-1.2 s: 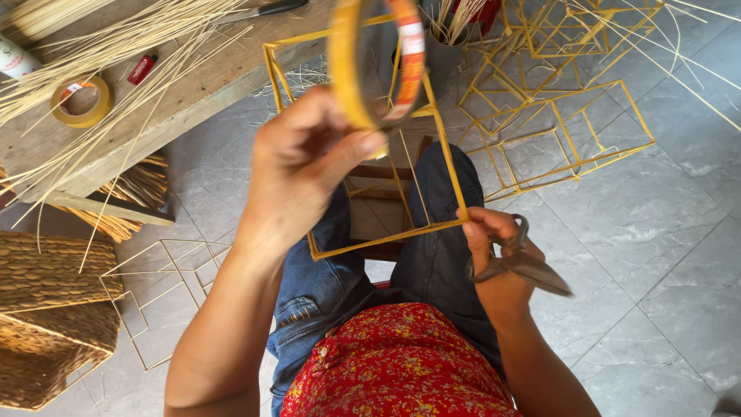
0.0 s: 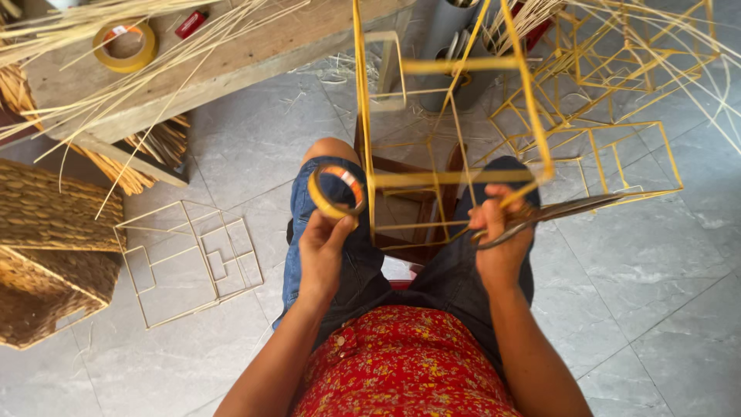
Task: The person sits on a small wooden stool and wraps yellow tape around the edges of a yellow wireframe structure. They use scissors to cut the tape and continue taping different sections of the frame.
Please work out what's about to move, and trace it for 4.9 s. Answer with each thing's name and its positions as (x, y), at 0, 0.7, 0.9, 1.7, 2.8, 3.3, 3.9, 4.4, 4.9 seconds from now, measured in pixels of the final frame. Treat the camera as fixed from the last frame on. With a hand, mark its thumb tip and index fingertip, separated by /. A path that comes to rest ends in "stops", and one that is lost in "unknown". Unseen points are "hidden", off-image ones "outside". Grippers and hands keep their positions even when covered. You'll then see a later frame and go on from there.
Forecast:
yellow tape roll: (336, 191) (355, 150) (347, 155) (391, 143) (434, 151) (511, 152) (517, 174) (515, 178) (532, 174)
metal scissors: (544, 214) (568, 118) (568, 120) (547, 124) (507, 129) (583, 85) (564, 140) (566, 145) (568, 147)
yellow box-shaped wire frame: (446, 116) (436, 162) (435, 159) (428, 160) (435, 161) (436, 159) (433, 162) stops
left hand: (349, 220)/(347, 214) (364, 166)/(364, 157) (359, 168)/(358, 159) (378, 182)/(383, 168) (374, 150)/(376, 135) (388, 146)/(379, 139) (385, 147)/(378, 143) (412, 158)/(415, 150) (417, 163)/(402, 165)
right hand: (486, 201)/(488, 193) (505, 129)/(508, 108) (503, 129)/(506, 109) (496, 141)/(484, 123) (466, 136)/(448, 142) (542, 115)/(523, 119) (529, 159)/(528, 152) (527, 162)/(526, 154) (538, 165)/(544, 158)

